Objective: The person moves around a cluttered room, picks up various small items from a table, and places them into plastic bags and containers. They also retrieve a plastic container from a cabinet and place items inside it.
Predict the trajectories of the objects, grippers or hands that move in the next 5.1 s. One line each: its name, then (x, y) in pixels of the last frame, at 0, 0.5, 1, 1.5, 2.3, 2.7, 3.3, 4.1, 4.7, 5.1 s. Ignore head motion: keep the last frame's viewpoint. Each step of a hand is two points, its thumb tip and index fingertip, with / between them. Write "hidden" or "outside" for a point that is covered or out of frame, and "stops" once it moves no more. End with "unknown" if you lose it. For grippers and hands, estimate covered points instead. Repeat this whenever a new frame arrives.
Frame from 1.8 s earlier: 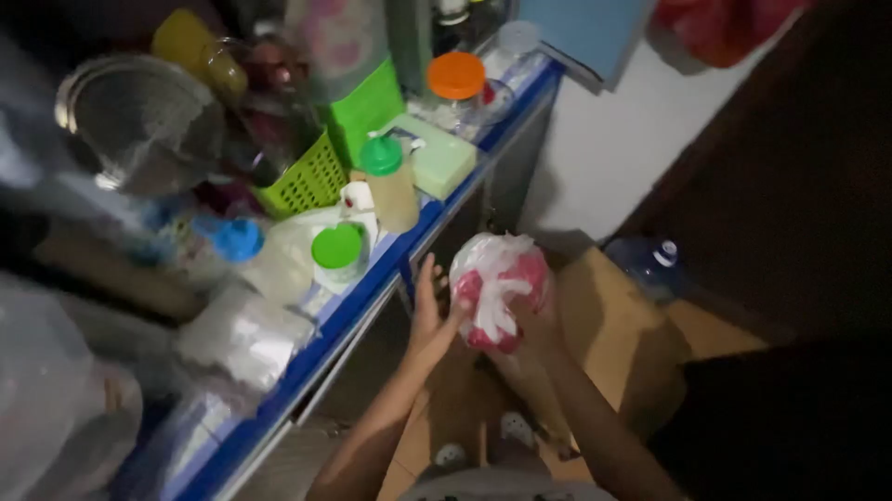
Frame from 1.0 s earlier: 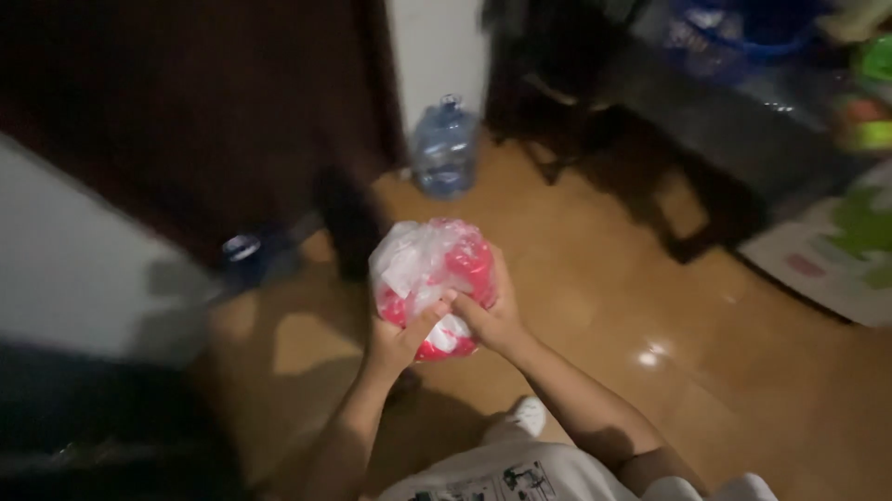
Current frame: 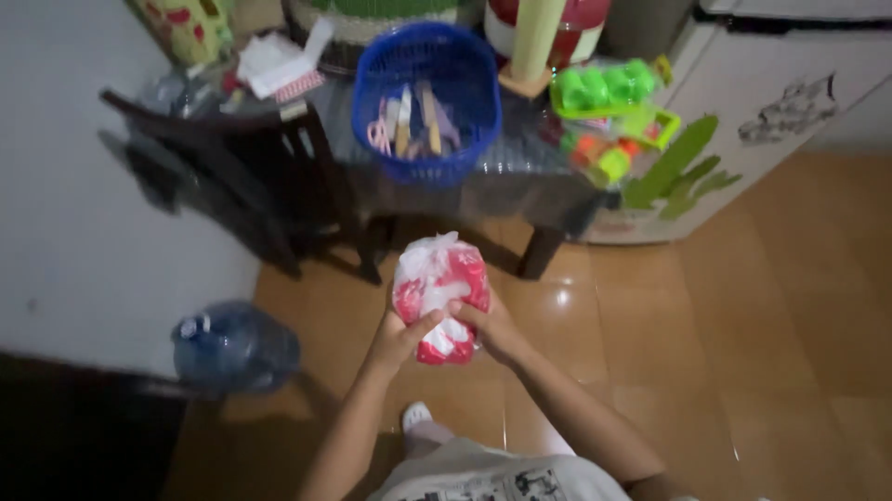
plastic bag of pink and white items: (440, 296) (439, 138) (437, 14) outside (208, 13) stops
plastic-wrapped metal utensils: hidden (183, 88) (183, 88) (183, 88) (146, 107) (136, 49) (209, 92) (203, 81) stops
pack of small clear sauce containers: (167, 95) (167, 95) (167, 95) (167, 95) (167, 95) (167, 95) (167, 95) (136, 63) (212, 54) (212, 54)
long white flat packet: (309, 49) (309, 49) (309, 49) (309, 49) (309, 49) (309, 49) (309, 49) (309, 49) (258, 10) outside
left hand: (441, 315)/(421, 275) (426, 164)/(408, 135) (325, 65)/(317, 52) (112, 15)/outside (23, 27)/outside (9, 20)/outside outside outside (7, 21)/outside (7, 19)/outside
right hand: (444, 302)/(453, 277) (463, 157)/(470, 155) (456, 18)/(461, 22) outside (133, 79)/(121, 73) (137, 56)/(123, 32) (161, 61)/(154, 47) (128, 55)/(124, 46) (202, 27)/(196, 22) (206, 15)/(190, 13)

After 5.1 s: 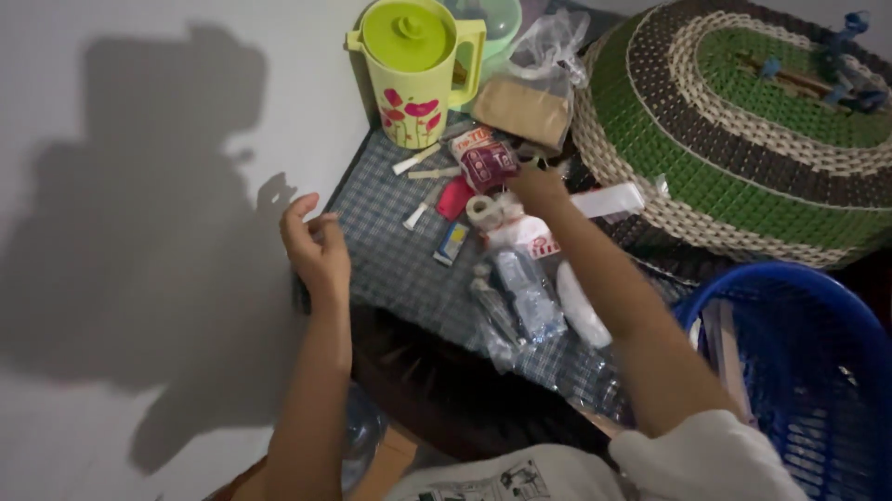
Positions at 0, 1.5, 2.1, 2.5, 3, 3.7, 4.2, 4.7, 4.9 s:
maroon and orange printed packet: (484, 159) (510, 209) (566, 250) (604, 241) (609, 274) hidden hidden (619, 295) (619, 295)
clear plastic bag with brown paper: (530, 95) (531, 100) (561, 114) (502, 149) (545, 291) (538, 310) (589, 270) (666, 229) (655, 243)
left hand: (325, 221)/(315, 201) (490, 103)/(502, 76) (534, 77)/(546, 68) (492, 121)/(491, 113) (550, 317)/(566, 300) (509, 308)/(528, 291) (434, 229)/(427, 221) (427, 184)/(430, 174) (424, 182)/(426, 179)
right hand: (529, 202)/(509, 190) (528, 204)/(528, 202) (616, 229)/(615, 224) (649, 254)/(651, 245) (637, 288)/(638, 271) (549, 229)/(539, 216) (601, 235)/(584, 237) (713, 196)/(699, 201) (658, 219)/(665, 214)

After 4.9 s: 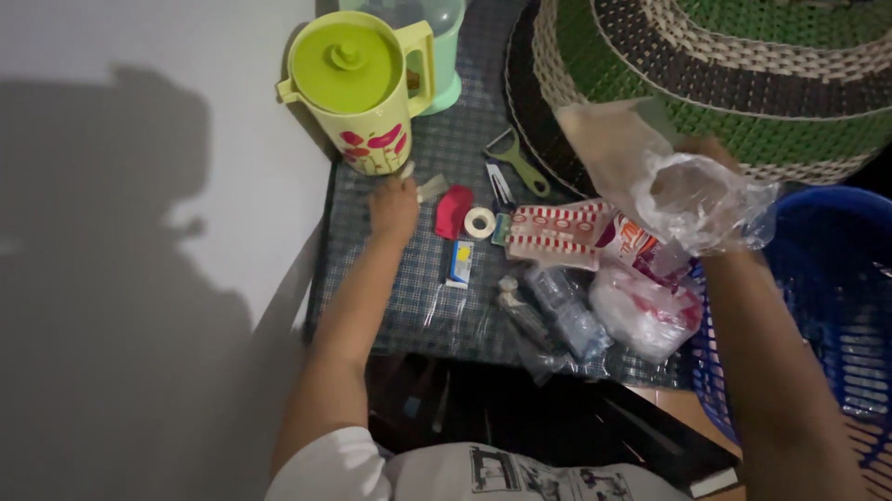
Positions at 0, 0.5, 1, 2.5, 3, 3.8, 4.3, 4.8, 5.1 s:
clear plastic bag with brown paper: (662, 178) (608, 105) (466, 117) (473, 115) (473, 115) (473, 115) (473, 115) hidden hidden
bunch of small white brushes: (421, 184) (412, 191) (360, 235) (408, 220) (379, 207) (436, 261) (436, 261) hidden hidden
small metal stapler: (499, 185) (499, 185) (499, 185) (452, 216) (452, 215) (452, 215) (452, 215) hidden hidden
green vegetable peeler: (517, 163) (517, 163) (517, 163) (517, 163) (494, 168) (506, 170) (506, 170) hidden hidden
left hand: (407, 194)/(408, 190) (410, 214)/(399, 199) (380, 235)/(391, 221) (414, 249)/(410, 232) (387, 232)/(374, 222) (547, 257)/(534, 210) outside outside outside
right hand: (668, 171)/(675, 165) (617, 167)/(616, 174) (496, 175)/(511, 170) (451, 218)/(464, 215) (494, 205)/(489, 190) outside/(889, 450) outside outside outside

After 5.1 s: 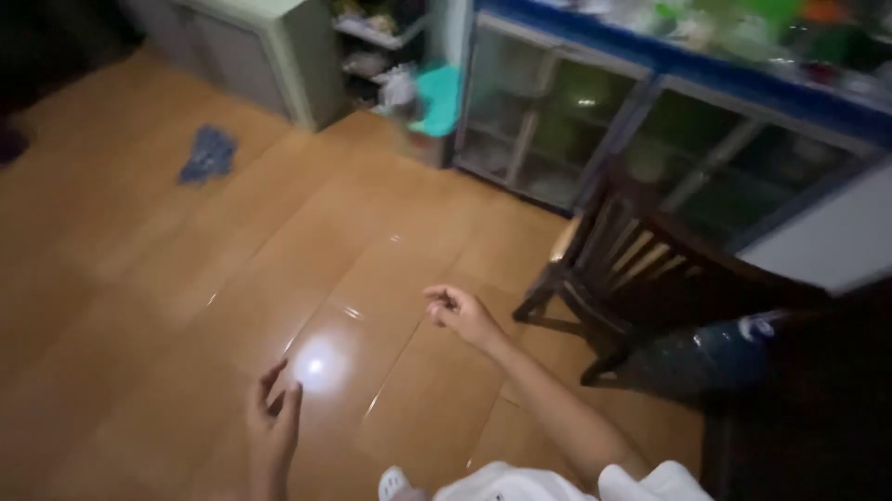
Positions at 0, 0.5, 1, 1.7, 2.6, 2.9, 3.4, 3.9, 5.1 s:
left hand: (292, 385)/(282, 366) (415, 351)/(421, 333) (565, 382)/(566, 361) (628, 347)/(625, 301) (598, 269)/(606, 259) (591, 262)/(599, 248) (620, 230)/(621, 217) (717, 193)/(717, 176) (792, 166)/(796, 149)
right hand: (433, 309)/(425, 295) (574, 409)/(570, 392) (740, 456)/(728, 439) (738, 419)/(727, 397) (703, 354)/(694, 348) (696, 326)/(689, 319) (743, 256)/(733, 251) (821, 253)/(812, 248) (873, 251)/(869, 247)

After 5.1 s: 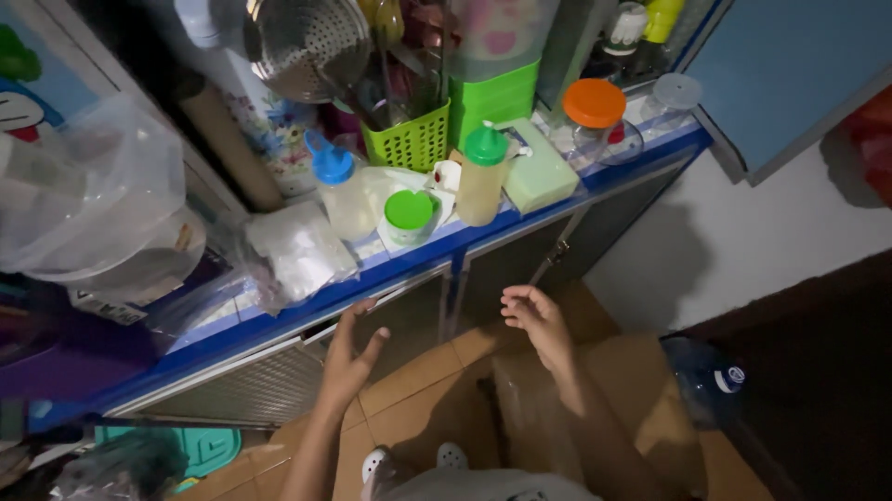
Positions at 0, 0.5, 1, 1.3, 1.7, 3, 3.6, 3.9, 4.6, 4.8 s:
left hand: (387, 330)/(374, 302) (392, 335)/(396, 331) (395, 339)/(395, 318) (372, 349)/(373, 327) (360, 355)/(360, 333) (355, 354)/(350, 335) (348, 367)/(342, 346) (356, 362)/(348, 342) (325, 362)/(320, 337) (317, 367)/(310, 344)
right hand: (511, 302)/(506, 292) (526, 302)/(521, 297) (532, 251)/(559, 220) (501, 206)/(548, 156) (517, 212)/(551, 174) (519, 207)/(561, 175) (550, 201)/(538, 199) (554, 197)/(545, 205) (479, 226)/(478, 229) (419, 222)/(415, 210)

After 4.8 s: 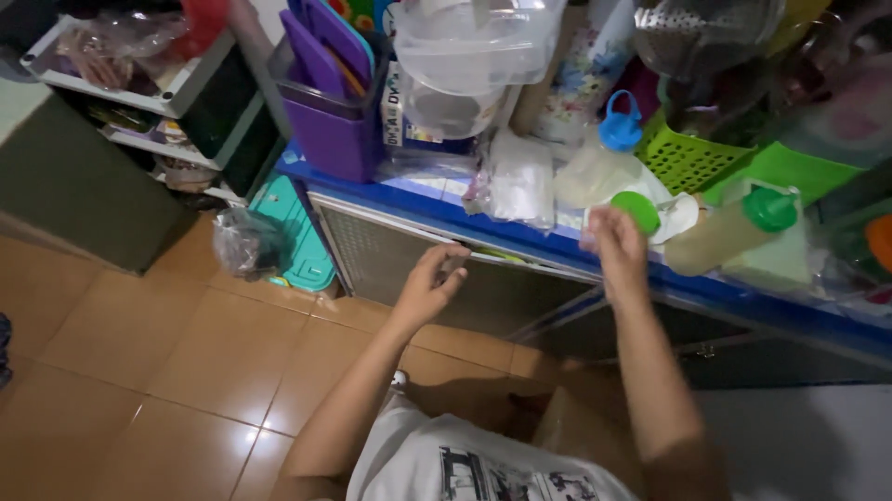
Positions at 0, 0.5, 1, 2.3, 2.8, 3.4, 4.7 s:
clear rectangular container holding cups: (477, 39) (514, 79) (529, 142) (445, 280) (457, 313) (469, 333) (510, 331)
round clear plastic tub: (452, 104) (452, 104) (452, 104) (452, 104) (520, 183) (552, 241) (542, 249)
small clear square container: hidden hidden (426, 151) (426, 151) (514, 188) (545, 244) (541, 239)
left hand: (461, 272)/(467, 255) (432, 287)/(436, 271) (426, 244)/(426, 214) (406, 301)/(388, 259) (419, 314)/(407, 272) (430, 326)/(422, 281) (462, 332)/(458, 293)
right hand: (596, 222)/(598, 213) (559, 109)/(575, 91) (585, 197)/(613, 180) (528, 180)/(539, 136) (548, 248)/(560, 234) (575, 291)/(578, 270) (543, 264)/(544, 260)

